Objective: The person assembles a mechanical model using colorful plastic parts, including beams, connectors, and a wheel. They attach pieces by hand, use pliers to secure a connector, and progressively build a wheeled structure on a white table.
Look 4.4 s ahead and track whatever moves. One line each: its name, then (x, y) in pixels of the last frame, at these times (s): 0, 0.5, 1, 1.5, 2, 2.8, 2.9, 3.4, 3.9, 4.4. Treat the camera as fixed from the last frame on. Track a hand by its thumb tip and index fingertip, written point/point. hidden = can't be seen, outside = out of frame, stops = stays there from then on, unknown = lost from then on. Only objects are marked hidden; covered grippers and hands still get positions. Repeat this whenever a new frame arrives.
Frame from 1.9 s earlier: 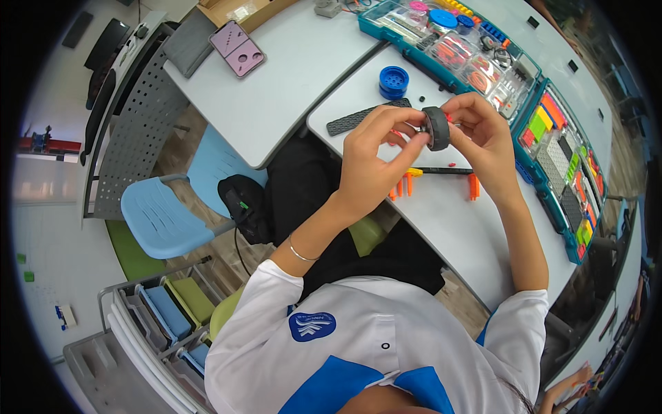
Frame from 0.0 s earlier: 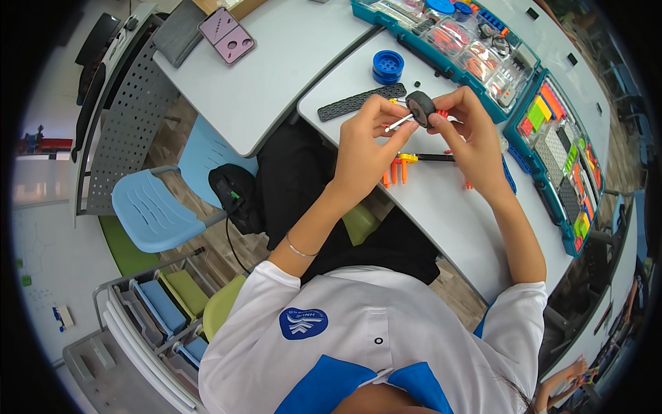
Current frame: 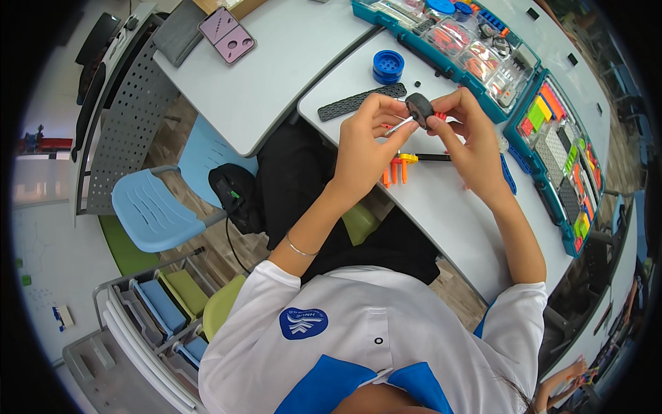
black tire wheel with gray hub: (420, 111) (455, 84) (437, 108) (441, 108) (448, 109) stops
metal axle with red connector: (408, 120) (426, 114) (442, 109) (428, 116) (420, 136) (417, 177) (418, 180) (425, 147) (422, 164) (419, 164)
small dark gray spacer: hidden hidden (387, 112) (416, 127) (412, 137) (409, 174) (410, 177) (433, 140) (432, 155) (414, 165)
left hand: (407, 118)/(404, 112) (372, 109)/(371, 103) (381, 115)/(388, 103) (409, 129)/(408, 118) (405, 134)/(384, 126) (400, 164)/(370, 150) (401, 167)/(373, 152) (391, 143)/(405, 127) (397, 183)/(398, 164) (404, 157)/(411, 141)
right hand: (431, 119)/(438, 113) (459, 100)/(467, 93) (439, 116)/(438, 106) (430, 126)/(428, 111) (424, 146)/(421, 128) (423, 190)/(424, 167) (424, 194)/(425, 169) (445, 149)/(440, 129) (442, 162)/(429, 145) (425, 175)/(421, 158)

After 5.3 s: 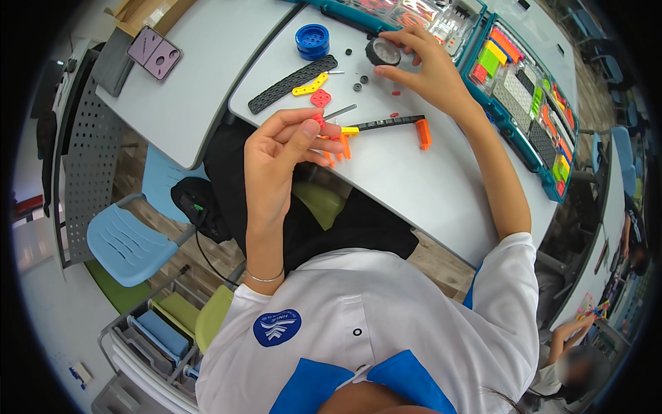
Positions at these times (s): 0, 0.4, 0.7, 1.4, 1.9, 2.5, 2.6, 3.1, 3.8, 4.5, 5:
black tire wheel with gray hub: (384, 53) (373, 58) (370, 56) (370, 56) (370, 56) (370, 56) (370, 56) (370, 56) (370, 56) (370, 56) (369, 63)
small dark gray spacer: (398, 75) (398, 75) (386, 80) (359, 90) (336, 121) (318, 111) stops
small dark gray spacer: (364, 79) (364, 79) (364, 79) hidden hidden (369, 84) (372, 84) (352, 97) (362, 93) (329, 106) (326, 107)
left hand: (310, 121)/(319, 110) (315, 122)/(325, 112) (318, 118)/(326, 110) (310, 118)/(320, 109) (320, 126)/(332, 119) (315, 124)/(311, 101) stops
right hand: (380, 75)/(381, 40) (382, 73)/(381, 44) (404, 81)/(405, 72) (367, 96)/(364, 86) (352, 126)/(348, 109) (374, 90)/(369, 79) (374, 89)/(368, 79) (361, 103)/(351, 91) (368, 104)/(356, 90) (372, 83)/(363, 53) (377, 80)/(369, 44)

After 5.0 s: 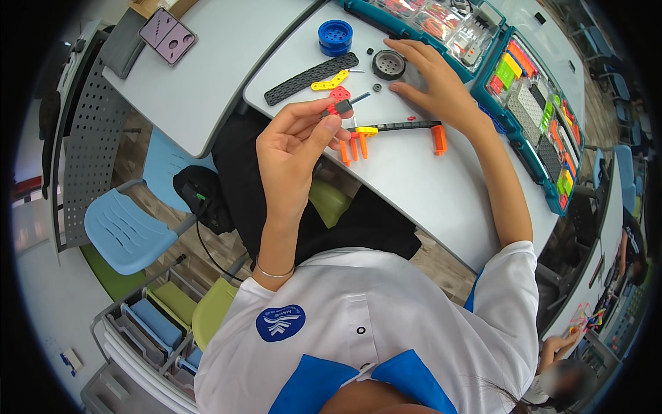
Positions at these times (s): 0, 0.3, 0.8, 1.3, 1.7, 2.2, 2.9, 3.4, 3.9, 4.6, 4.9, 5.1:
black tire wheel with gray hub: (389, 64) (391, 67) (369, 96) (370, 96) (362, 105) (371, 94) (369, 97) (368, 98) (373, 82) (378, 93) (374, 96) (371, 98)
metal axle with red connector: (343, 107) (343, 105) (349, 104) (350, 108) (345, 113) (365, 117) (365, 100) (368, 106) (362, 106) (353, 100) stops
small dark gray spacer: (340, 108) (340, 106) (348, 105) (350, 108) hidden hidden hidden hidden hidden (353, 95) stops
small dark gray spacer: (346, 105) (346, 103) (353, 102) (355, 105) hidden hidden hidden hidden hidden (352, 88) stops
small dark gray spacer: hidden hidden hidden hidden hidden (364, 121) (368, 101) (371, 108) (363, 116) (353, 115) (355, 108) (355, 109)
left hand: (333, 117)/(333, 99) (334, 117)/(331, 99) (344, 119)/(339, 100) (345, 122)/(341, 104) (344, 120)/(343, 105) (353, 142)/(353, 103) (345, 116)/(355, 91) (379, 127)/(357, 92) (361, 137)/(350, 96) (354, 128)/(340, 80) (358, 132)/(348, 84) (357, 133)/(342, 83)
right hand: (395, 82)/(390, 46) (395, 86)/(386, 48) (383, 118)/(357, 77) (387, 117)/(356, 78) (381, 128)/(349, 79) (393, 119)/(362, 70) (389, 122)/(361, 76) (383, 121)/(361, 75) (390, 108)/(372, 55) (397, 116)/(359, 84) (394, 119)/(361, 80) (391, 124)/(361, 84)

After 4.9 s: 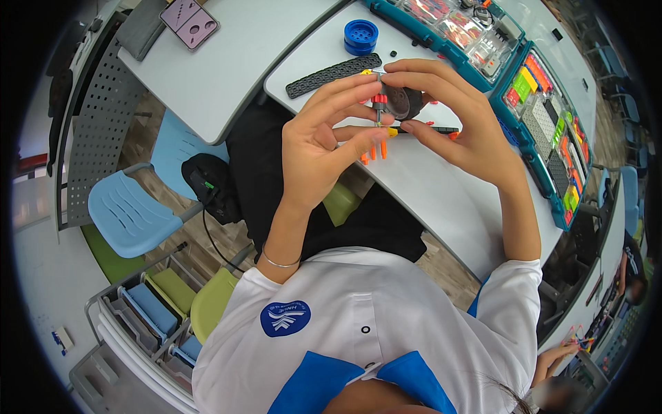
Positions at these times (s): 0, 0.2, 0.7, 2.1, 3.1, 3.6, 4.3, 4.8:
black tire wheel with gray hub: (400, 97) (397, 99) (401, 92) (396, 111) (399, 128) (418, 123) (456, 108) (463, 128)
metal axle with red connector: (380, 99) (379, 100) (380, 125) (385, 126) (404, 139) (422, 137) (456, 123) (463, 142)
small dark gray spacer: (378, 94) (378, 93) (380, 123) hidden hidden hidden hidden hidden
small dark gray spacer: (377, 88) (377, 88) (382, 117) hidden hidden hidden hidden hidden
small dark gray spacer: (380, 108) (379, 109) (375, 139) (382, 131) (406, 148) (422, 145) (457, 132) (462, 151)
left hand: (380, 131)/(374, 84) (379, 132)/(368, 82) (381, 147)/(377, 102) (383, 144)/(385, 109) (398, 158)/(393, 107) (212, 41)/(206, 22) (179, 44)/(172, 17) (180, 40)/(171, 16)
right hand: (415, 122)/(389, 81) (413, 127)/(389, 85) (417, 122)/(398, 64) (416, 134)/(386, 87) (411, 158)/(396, 98) (431, 155)/(414, 99) (461, 147)/(456, 81) (463, 166)/(466, 102)

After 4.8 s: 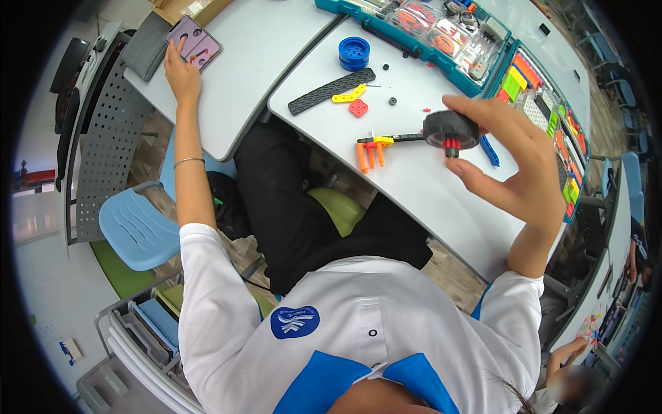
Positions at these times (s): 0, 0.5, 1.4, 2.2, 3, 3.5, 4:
black tire wheel with gray hub: (451, 130) (457, 197) (454, 168) (444, 164) (441, 161) (435, 155) (435, 157)
metal axle with red connector: (452, 144) (458, 204) (457, 178) (445, 176) (441, 174) (437, 165) (437, 166)
black beam assembly with orange and yellow parts: (404, 138) (404, 138) (427, 130) (440, 141) (417, 157) (408, 160) (406, 163)
small dark gray spacer: (452, 152) (458, 210) (457, 185) (444, 182) (441, 179) (439, 170) (439, 171)
left hand: (185, 62)/(175, 39) (257, 62)/(259, 45) (418, 135)/(418, 127) (414, 145)/(424, 133) (427, 184)/(433, 145) (428, 174)/(426, 141) (426, 178)/(431, 140)
right hand: (455, 166)/(451, 106) (455, 213)/(467, 178) (454, 186)/(472, 146) (437, 188)/(489, 133) (430, 188)/(470, 138) (436, 174)/(460, 133) (434, 181)/(459, 131)

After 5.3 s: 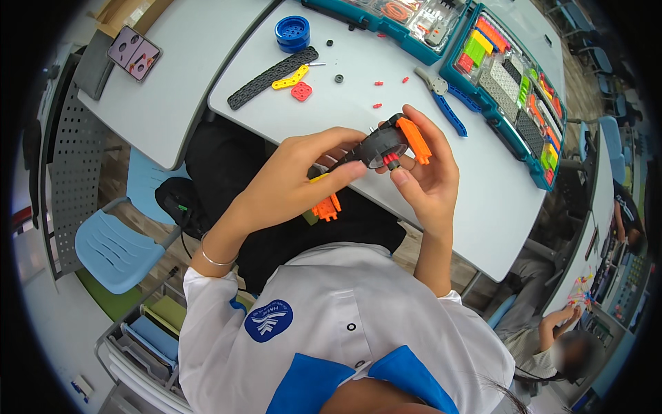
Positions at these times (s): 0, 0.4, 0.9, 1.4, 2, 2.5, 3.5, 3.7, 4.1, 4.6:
black tire wheel with gray hub: (383, 147) (396, 150) (413, 141) (406, 135) (397, 128) (390, 135) (382, 138) (373, 124) (366, 111) (349, 100)
metal axle with red connector: (390, 158) (404, 158) (408, 149) (402, 144) (385, 123) (379, 129) (372, 133) (384, 128) (382, 109) (362, 92)
black beam assembly with orange and yellow parts: (350, 158) (333, 120) (360, 141) (355, 129) (363, 151) (355, 148) (350, 144) (346, 143) (345, 143) (357, 136)
small dark gray spacer: (393, 165) (411, 163) (405, 153) (400, 148) (380, 121) (374, 127) hidden hidden hidden hidden
left hand: (357, 170)/(366, 138) (335, 130)/(348, 119) (362, 151)/(380, 145) (358, 127)/(379, 136) (359, 130)/(382, 151) (345, 131)/(370, 156) (353, 143)/(364, 129) (343, 127)/(360, 132) (333, 118)/(358, 129) (338, 121)/(357, 111)
right hand: (389, 172)/(407, 110) (406, 167)/(418, 110) (390, 161)/(417, 118) (402, 152)/(404, 120) (382, 153)/(409, 128) (400, 147)/(404, 137) (389, 151)/(391, 143) (386, 147)/(395, 126) (377, 153)/(395, 116) (360, 194)/(384, 141)

